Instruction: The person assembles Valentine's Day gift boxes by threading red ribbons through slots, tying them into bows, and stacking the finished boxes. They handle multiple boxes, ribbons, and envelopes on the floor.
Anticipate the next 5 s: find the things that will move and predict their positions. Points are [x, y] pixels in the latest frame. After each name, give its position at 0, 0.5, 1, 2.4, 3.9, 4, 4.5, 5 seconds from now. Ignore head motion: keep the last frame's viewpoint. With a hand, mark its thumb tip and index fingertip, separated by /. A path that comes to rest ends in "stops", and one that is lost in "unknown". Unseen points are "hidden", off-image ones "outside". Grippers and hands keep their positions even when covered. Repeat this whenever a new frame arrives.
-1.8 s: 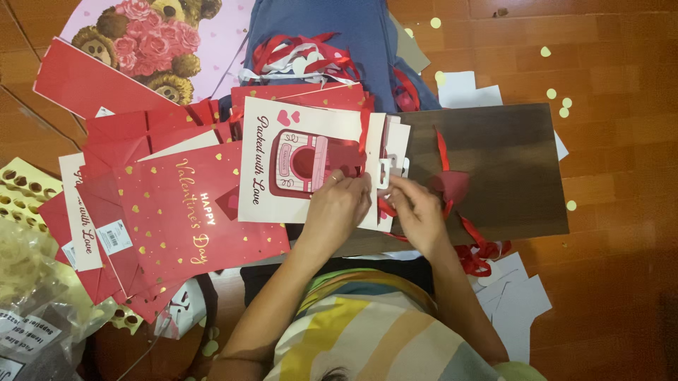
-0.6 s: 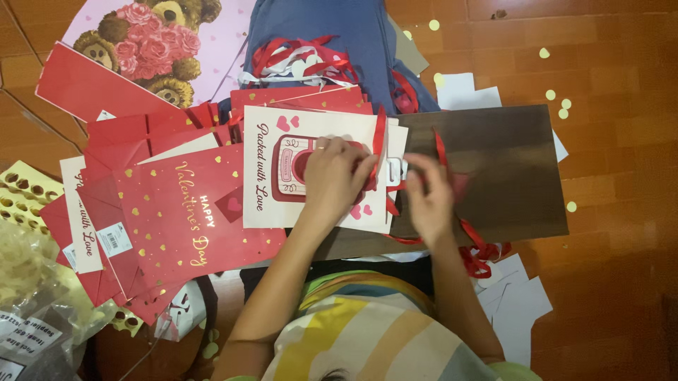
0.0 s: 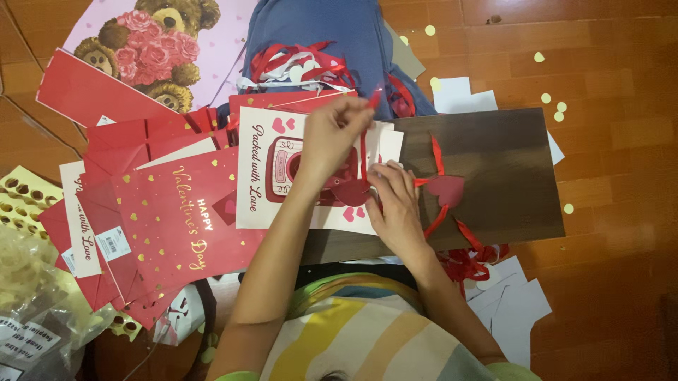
white 'Packed with Love' gift bag: [309, 169] [312, 171] [310, 170] [306, 171] [308, 171] [305, 169] [330, 163] [319, 163]
red ribbon with heart tag: [357, 182] [354, 196] [360, 197] [351, 204] [369, 174] [365, 169] [375, 192] [357, 169]
left hand: [370, 113]/[368, 105] [358, 154]/[358, 148] [359, 166]/[359, 162] [360, 167]/[354, 163] [363, 180]/[349, 186] [361, 179]/[349, 184] [372, 237]/[374, 211] [353, 209]/[335, 205]
right hand: [368, 200]/[369, 177] [382, 186]/[386, 162] [376, 182]/[384, 155] [378, 163]/[369, 155] [394, 189]/[387, 187] [377, 212]/[371, 214] [368, 223]/[367, 208] [379, 232]/[370, 227]

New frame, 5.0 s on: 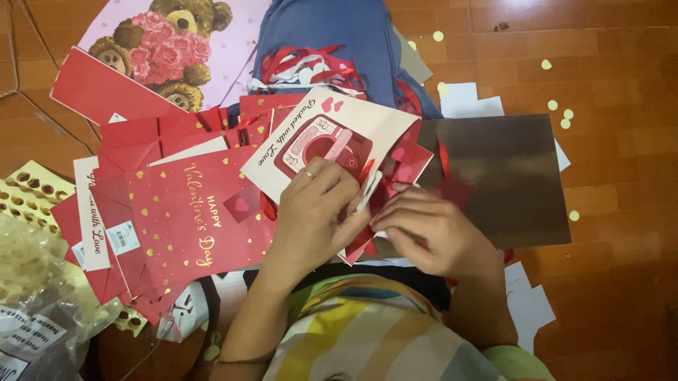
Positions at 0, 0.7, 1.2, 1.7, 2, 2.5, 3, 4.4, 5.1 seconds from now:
white 'Packed with Love' gift bag: [331, 164] [336, 163] [333, 167] [341, 163] [344, 177] [226, 207] stops
white 'Packed with Love' gift bag: hidden hidden hidden hidden hidden [353, 148] [362, 170] [355, 171] [351, 170]
red ribbon with heart tag: [368, 171] [374, 181] [371, 172] [398, 183] [398, 201] [280, 199] stops
red ribbon with heart tag: [453, 192] [453, 192] [453, 192] [453, 192] [453, 192] [453, 192] [450, 206] [397, 167] [387, 164]
left hand: [363, 209]/[347, 205] [368, 212]/[352, 212] [367, 202]/[351, 207] [404, 230]/[397, 207] [435, 283]/[401, 277] [393, 199]/[383, 195] [366, 166]/[365, 162] [364, 179]/[378, 165] [387, 196]/[400, 174]
right hand: [388, 233]/[380, 228] [378, 221]/[376, 210] [389, 197]/[394, 185] [404, 188]/[420, 152] [424, 188]/[417, 148] [346, 191]/[341, 175] [437, 150]/[446, 147] [384, 226]/[381, 218] [397, 209]/[394, 202]

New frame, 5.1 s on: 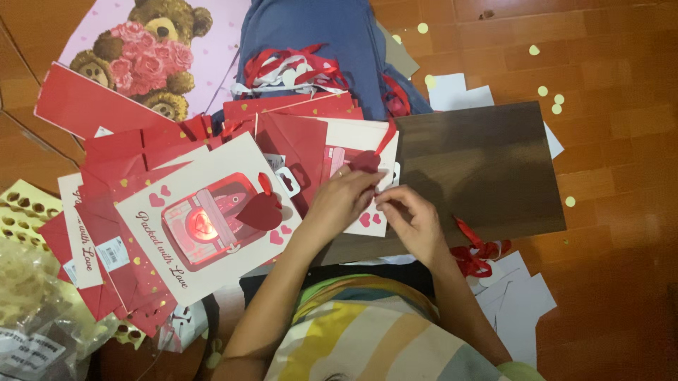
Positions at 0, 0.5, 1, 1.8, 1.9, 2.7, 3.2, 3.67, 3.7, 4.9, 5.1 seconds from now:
red ribbon with heart tag: [368, 162] [366, 162] [360, 150] [346, 146] [344, 145] [338, 145] [337, 145] [368, 177] [369, 177] [371, 183] [370, 185]
left hand: [373, 194]/[384, 171] [362, 182]/[368, 168] [383, 198]/[385, 188] [371, 199]/[364, 196] [372, 195]/[365, 193] [372, 190]/[366, 188] [374, 194]/[366, 187] [357, 167]/[342, 180] [357, 167]/[342, 179] [372, 151]/[385, 143] [380, 152]/[384, 136]
right hand: [383, 206]/[381, 199] [404, 207]/[402, 199] [398, 197]/[398, 191] [391, 204]/[388, 181] [393, 202]/[386, 183] [375, 209]/[383, 179] [382, 195]/[378, 188] [438, 183]/[430, 183] [444, 181]/[437, 182] [372, 195]/[371, 172] [370, 198]/[370, 174]

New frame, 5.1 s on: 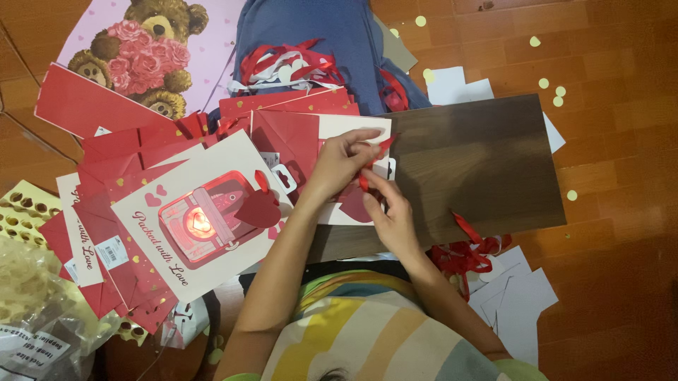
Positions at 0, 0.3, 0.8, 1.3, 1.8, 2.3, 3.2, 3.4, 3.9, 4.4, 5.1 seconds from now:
red ribbon with heart tag: [363, 184] [359, 185] [355, 192] [355, 201] [357, 205] [356, 206] [356, 207] [357, 208] [355, 208] [372, 175] [367, 182]
left hand: [374, 150]/[378, 134] [362, 119]/[357, 96] [356, 117]/[354, 106] [362, 157]/[362, 150] [361, 153]/[360, 146] [365, 156]/[363, 150] [366, 161]/[359, 161] [367, 159]/[362, 161] [373, 164]/[359, 161] [367, 160]/[354, 162] [358, 162]/[347, 171]
right hand: [365, 197]/[365, 173] [367, 199]/[366, 172] [367, 196]/[368, 168] [381, 183]/[390, 155] [373, 179]/[377, 149] [370, 181]/[384, 148] [384, 179]/[382, 150] [387, 175]/[379, 154] [378, 165]/[376, 156] [462, 134]/[455, 131] [369, 201]/[368, 197]

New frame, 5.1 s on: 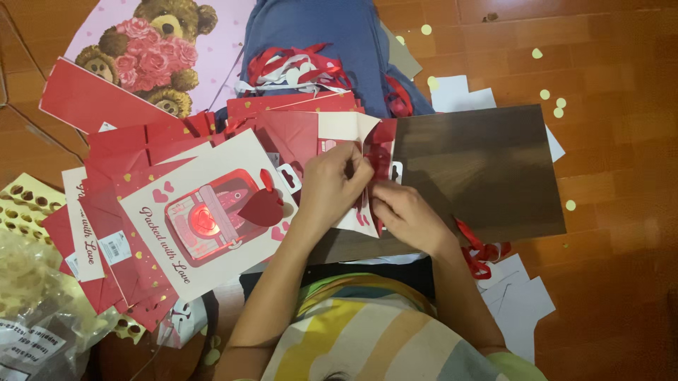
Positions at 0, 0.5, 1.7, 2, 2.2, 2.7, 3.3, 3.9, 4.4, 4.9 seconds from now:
white 'Packed with Love' gift bag: [326, 169] [332, 173] [277, 188] [278, 193] [286, 193] [282, 194] [287, 192] [287, 187] [287, 185] [281, 191]
plain red ribbon: hidden hidden hidden hidden [422, 223] [404, 227] [375, 205] [348, 184] [317, 160] [324, 186]
left hand: [366, 161]/[355, 171] [367, 177]/[358, 180] [355, 185]/[344, 146] [353, 182]/[345, 147] [347, 172]/[343, 142] [343, 179]/[342, 166] [342, 181]/[339, 171] [335, 182]/[335, 179] [276, 126]/[276, 125] [303, 130]/[305, 123]
right hand: [375, 201]/[373, 197] [391, 213]/[407, 147] [413, 200]/[420, 178] [449, 220]/[459, 213] [414, 190]/[415, 191] [358, 177]/[359, 167] [359, 195]/[359, 191] [356, 184]/[361, 182] [357, 187]/[352, 162] [360, 206]/[343, 199]

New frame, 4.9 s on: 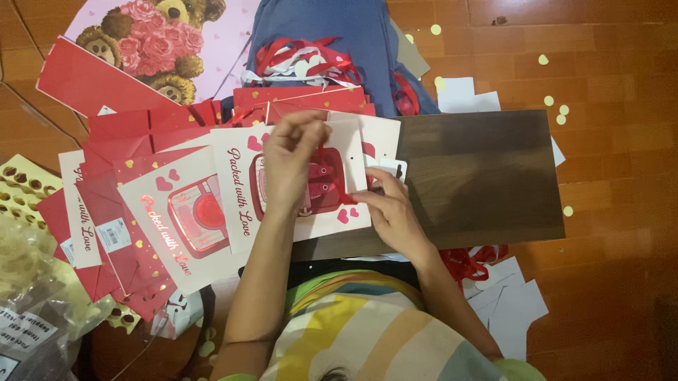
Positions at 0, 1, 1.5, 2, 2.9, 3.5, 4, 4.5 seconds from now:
white 'Packed with Love' gift bag: [291, 185] [290, 185] [292, 188] [291, 189] [245, 197] [183, 196] [163, 204] [192, 194]
plain red ribbon: [337, 182] [342, 194] [378, 163] [374, 173] [302, 172] [244, 171] [215, 172] [246, 172]
left hand: [319, 125]/[321, 118] [348, 161]/[344, 156] [345, 149]/[343, 147] [365, 173]/[356, 148] [303, 226]/[277, 174] [253, 217]/[219, 184] [193, 220]/[126, 201] [252, 261]/[184, 197]
right hand: [370, 204]/[353, 196] [359, 165]/[355, 151] [432, 133]/[423, 129] [424, 143]/[415, 141] [354, 197]/[354, 164] [276, 164]/[272, 131] [204, 184]/[198, 125] [132, 163]/[153, 129]

